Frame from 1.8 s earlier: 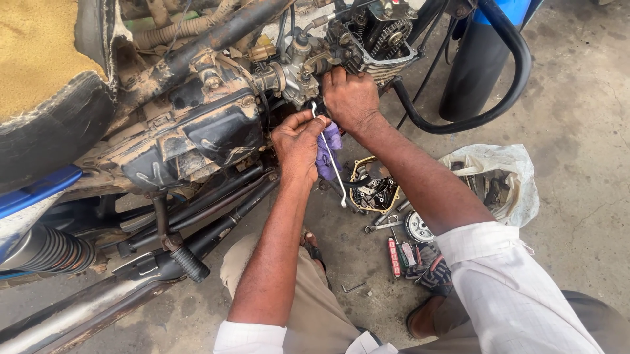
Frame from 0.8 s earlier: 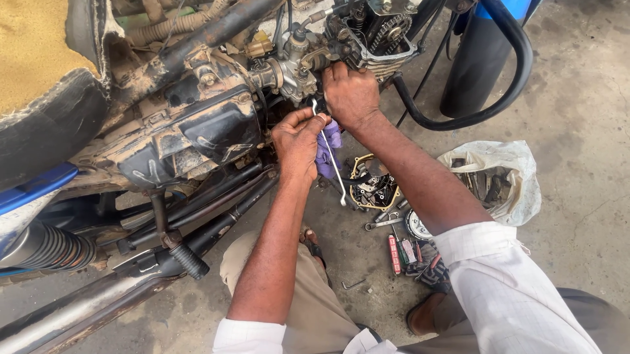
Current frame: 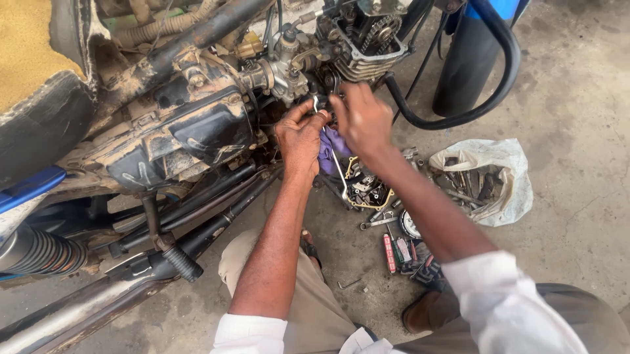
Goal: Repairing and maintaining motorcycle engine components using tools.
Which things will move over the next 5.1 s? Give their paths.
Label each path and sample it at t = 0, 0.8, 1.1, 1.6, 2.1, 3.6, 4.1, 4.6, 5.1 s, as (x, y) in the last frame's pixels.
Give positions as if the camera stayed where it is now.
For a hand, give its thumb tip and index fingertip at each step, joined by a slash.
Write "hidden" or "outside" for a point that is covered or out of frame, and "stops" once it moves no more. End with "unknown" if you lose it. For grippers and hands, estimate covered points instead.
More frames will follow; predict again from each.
silver offset ring spanner: (332, 150) (340, 149) (347, 138) (359, 128) (321, 146) (331, 146) (357, 121) (342, 139) (331, 147)
right hand: (333, 98)/(343, 94) (342, 167)/(354, 148) (355, 153)/(356, 140) (369, 147)/(372, 128) (317, 172)/(321, 157) (333, 170)/(338, 157) (370, 127)/(367, 120) (352, 166)/(355, 150) (331, 170)/(335, 160)

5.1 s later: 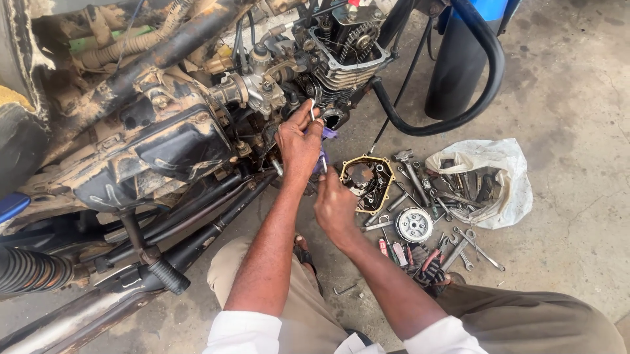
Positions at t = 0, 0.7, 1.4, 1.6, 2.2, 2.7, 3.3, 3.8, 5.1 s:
silver offset ring spanner: (322, 154) (341, 146) (337, 112) (340, 102) (343, 124) (342, 142) (337, 148) (334, 149) (331, 149)
left hand: (318, 124)/(309, 103) (319, 114)/(310, 103) (312, 111)/(321, 104) (316, 118)/(325, 104) (315, 112)/(320, 111) (326, 122)/(310, 107) (326, 128)/(312, 106) stops
right hand: (322, 177)/(327, 166) (350, 162)/(350, 151) (335, 102)/(348, 108) (328, 76)/(354, 98) (350, 124)/(362, 137) (348, 153)/(354, 150) (348, 169)/(352, 161) (346, 171)/(350, 164) (341, 173)/(344, 168)

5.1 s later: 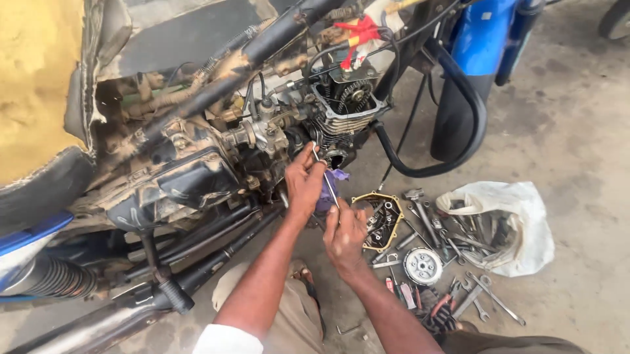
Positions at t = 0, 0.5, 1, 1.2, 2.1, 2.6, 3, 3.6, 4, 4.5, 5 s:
silver offset ring spanner: (329, 185) (332, 153) (322, 129) (328, 150) (330, 138) (317, 177) (331, 153) (322, 121) (318, 177) (331, 148) (327, 154)
left hand: (323, 166)/(313, 147) (311, 154)/(303, 132) (311, 154)/(301, 129) (312, 154)/(302, 129) (313, 147)/(303, 133) (317, 154)/(301, 131) (313, 143)/(300, 132) (312, 156)/(304, 132) stops
right hand: (333, 207)/(337, 203) (340, 160)/(341, 161) (330, 121)/(334, 126) (336, 156)/(339, 157) (339, 137)/(339, 134) (317, 199)/(323, 184) (340, 160)/(343, 155) (323, 115)/(325, 111) (321, 201)/(323, 190) (344, 155)/(344, 152) (329, 161)/(330, 153)

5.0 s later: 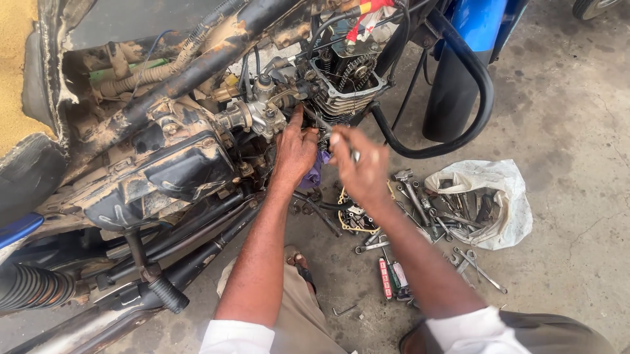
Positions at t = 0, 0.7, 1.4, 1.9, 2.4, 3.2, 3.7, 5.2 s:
silver offset ring spanner: (328, 129) (330, 116) (316, 148) (325, 118) (317, 148) (314, 100) (317, 91) (311, 90)
right hand: (334, 135)/(333, 127) (343, 113)/(337, 113) (320, 171)/(325, 159) (335, 118)/(332, 120) (321, 166)/(321, 162) (325, 87)/(323, 94) (331, 75)/(323, 80) (313, 65)/(316, 79)

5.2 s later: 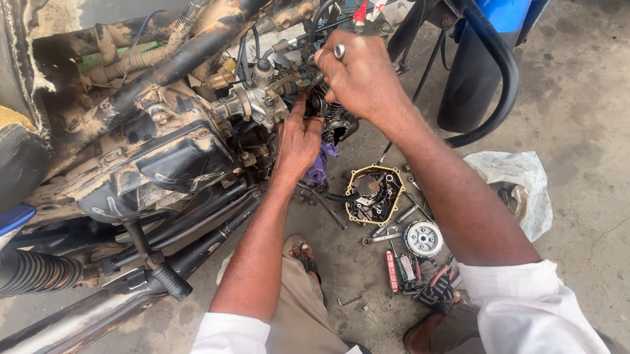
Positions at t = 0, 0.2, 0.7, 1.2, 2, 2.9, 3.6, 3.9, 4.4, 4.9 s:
silver offset ring spanner: (319, 77) (321, 82) (326, 142) (337, 111) (323, 143) (333, 97) (335, 117) (331, 84) (321, 144) (329, 101)
right hand: (321, 49)/(325, 66) (326, 66)/(328, 77) (328, 169)/(333, 154) (353, 114)/(347, 110) (325, 170)/(330, 156) (343, 88)/(341, 94) (352, 120)/(347, 112) (339, 68)/(335, 74) (323, 165)/(329, 148) (339, 93)/(336, 94)

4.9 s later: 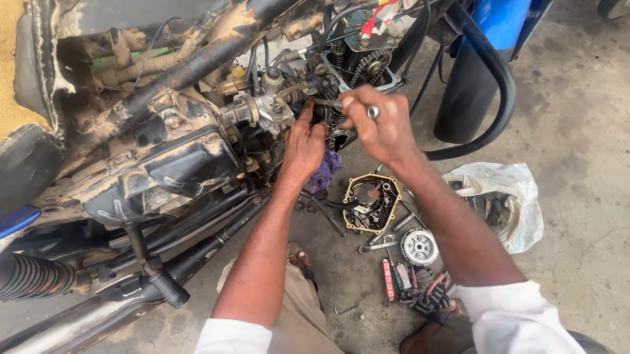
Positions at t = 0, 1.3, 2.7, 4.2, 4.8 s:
silver offset ring spanner: (337, 104) (336, 94) (334, 131) (326, 147) (332, 92)
left hand: (319, 125)/(308, 100) (322, 125)/(310, 100) (320, 110)/(307, 92) (320, 122)/(308, 98) (317, 115)/(306, 95)
right hand: (349, 96)/(345, 98) (344, 78)/(343, 86) (339, 143)/(338, 130) (322, 172)/(333, 149) (346, 80)/(341, 85)

